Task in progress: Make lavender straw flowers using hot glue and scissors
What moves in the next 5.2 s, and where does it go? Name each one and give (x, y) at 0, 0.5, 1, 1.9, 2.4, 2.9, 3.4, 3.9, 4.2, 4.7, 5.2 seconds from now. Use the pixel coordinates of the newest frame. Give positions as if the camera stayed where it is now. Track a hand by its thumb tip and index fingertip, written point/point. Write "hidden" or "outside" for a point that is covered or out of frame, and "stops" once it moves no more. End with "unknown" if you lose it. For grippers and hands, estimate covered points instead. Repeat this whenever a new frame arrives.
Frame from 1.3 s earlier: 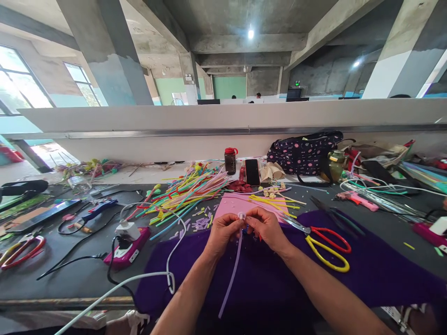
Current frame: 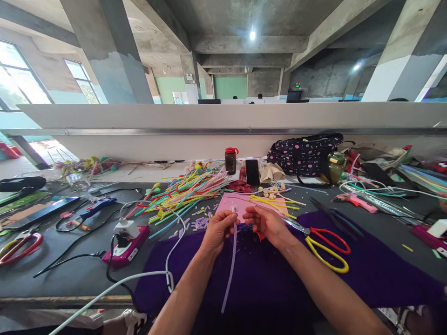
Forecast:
scissors with yellow and red handles: (315, 239) (315, 239) (314, 238) (316, 234) (263, 210) (252, 232) stops
right hand: (255, 208)/(247, 212) (246, 227)/(249, 229) (331, 242)/(328, 240) (321, 238)/(315, 213) (262, 216)/(258, 197) (253, 237)/(249, 210) (252, 239)/(249, 210) (251, 240)/(249, 211) (250, 240)/(247, 212) stops

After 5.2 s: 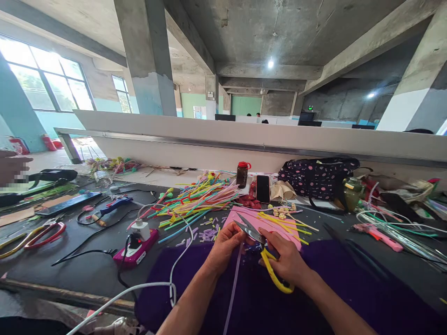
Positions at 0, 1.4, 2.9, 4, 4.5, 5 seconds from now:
scissors with yellow and red handles: (265, 250) (271, 247) (273, 246) (253, 233) (254, 232) (266, 244)
left hand: (246, 232)/(244, 235) (243, 230)/(241, 234) (243, 229)/(243, 235) (235, 230)/(239, 226) (237, 229)/(239, 229) (235, 227)/(240, 233)
right hand: (262, 261)/(258, 231) (265, 254)/(262, 230) (266, 251)/(263, 229) (236, 241)/(237, 230) (241, 237)/(245, 224) (257, 250)/(256, 227)

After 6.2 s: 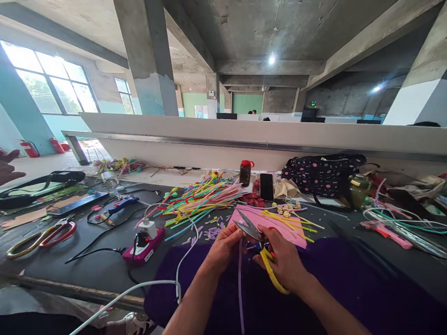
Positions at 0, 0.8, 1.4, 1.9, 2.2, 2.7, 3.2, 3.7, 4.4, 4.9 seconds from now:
scissors with yellow and red handles: (263, 248) (263, 250) (263, 252) (263, 251) (262, 251) (262, 251) (271, 242) (272, 242) (275, 243) (276, 245)
left hand: (243, 230)/(248, 235) (244, 231)/(249, 235) (244, 232)/(249, 237) (243, 232)/(248, 236) (243, 231)/(247, 238) (242, 231)/(245, 237) (241, 233)/(245, 240) (244, 237)/(246, 246) (243, 240)/(246, 247) (250, 245)/(247, 245)
right hand: (262, 256)/(259, 229) (260, 256)/(258, 231) (260, 256)/(258, 231) (260, 256)/(256, 231) (258, 256)/(256, 231) (258, 257)/(256, 230) (262, 246)/(259, 231) (264, 244)/(259, 232) (267, 249)/(263, 230) (267, 252)/(263, 231)

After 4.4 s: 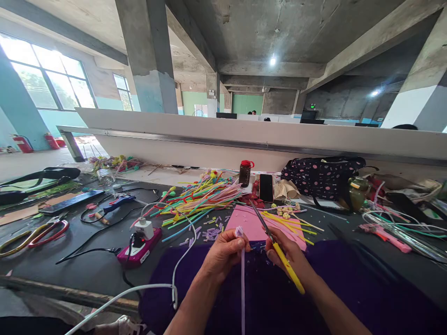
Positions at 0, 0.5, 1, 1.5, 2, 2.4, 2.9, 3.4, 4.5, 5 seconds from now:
lavender straw flower with long tail: (243, 281) (237, 282) (229, 281) (231, 283) (230, 284) (231, 284) (231, 283) (231, 283) (228, 279) (228, 283)
scissors with yellow and red handles: (276, 246) (277, 248) (272, 255) (272, 258) (271, 258) (270, 258) (270, 258) (270, 258) (282, 249) (282, 247)
right hand: (267, 251)/(263, 232) (267, 255)/(263, 233) (268, 267)/(262, 236) (266, 271)/(262, 238) (265, 270)/(262, 238) (264, 269)/(262, 239) (266, 268)/(263, 239) (266, 267)/(263, 239) (274, 252)/(269, 234) (275, 248)/(268, 232)

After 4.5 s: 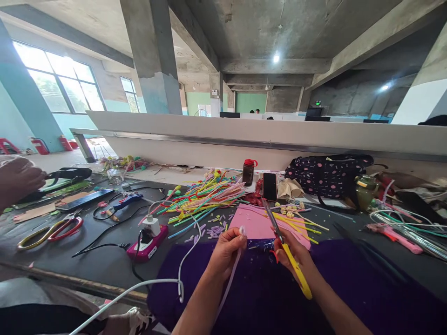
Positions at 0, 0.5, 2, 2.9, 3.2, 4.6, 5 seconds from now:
lavender straw flower with long tail: (232, 274) (232, 278) (260, 289) (270, 285) stops
scissors with yellow and red handles: (285, 247) (285, 244) (271, 242) (276, 251) (274, 255) (265, 259) (266, 259)
left hand: (246, 236)/(243, 241) (245, 237)/(247, 243) (257, 242)/(253, 243) (252, 239)/(250, 243) stops
right hand: (277, 249)/(273, 232) (278, 245)/(272, 230) (257, 251)/(259, 231) (264, 258)/(266, 234) (266, 259)/(266, 234) (269, 265)/(263, 238) (268, 264)/(263, 239)

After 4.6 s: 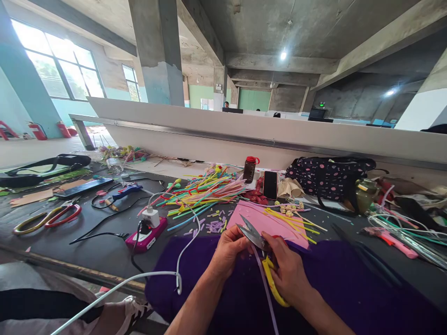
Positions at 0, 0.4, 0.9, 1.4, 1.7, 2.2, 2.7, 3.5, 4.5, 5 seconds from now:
lavender straw flower with long tail: (265, 281) (266, 281) (266, 281) (265, 278) (254, 278) (250, 277) (249, 278) (238, 278) (243, 278) (243, 278)
scissors with yellow and red handles: (265, 256) (265, 256) (266, 256) (269, 254) (274, 251) (281, 242) (292, 239) (295, 244) (309, 243) (309, 243)
left hand: (252, 239)/(251, 241) (251, 238)/(250, 240) (250, 238)/(249, 240) (250, 237)/(248, 240) (250, 237)/(248, 240) (248, 234)/(248, 239) (248, 235)/(248, 239) (255, 239)/(252, 243) (261, 245)/(258, 249) (263, 246)/(259, 250)
right hand: (268, 262)/(263, 236) (267, 261)/(263, 236) (267, 261)/(263, 236) (266, 260)/(266, 235) (266, 256)/(268, 232) (278, 249)/(275, 227) (289, 244)/(287, 229) (286, 234)/(279, 231) (268, 231)/(260, 235) (272, 229)/(272, 231)

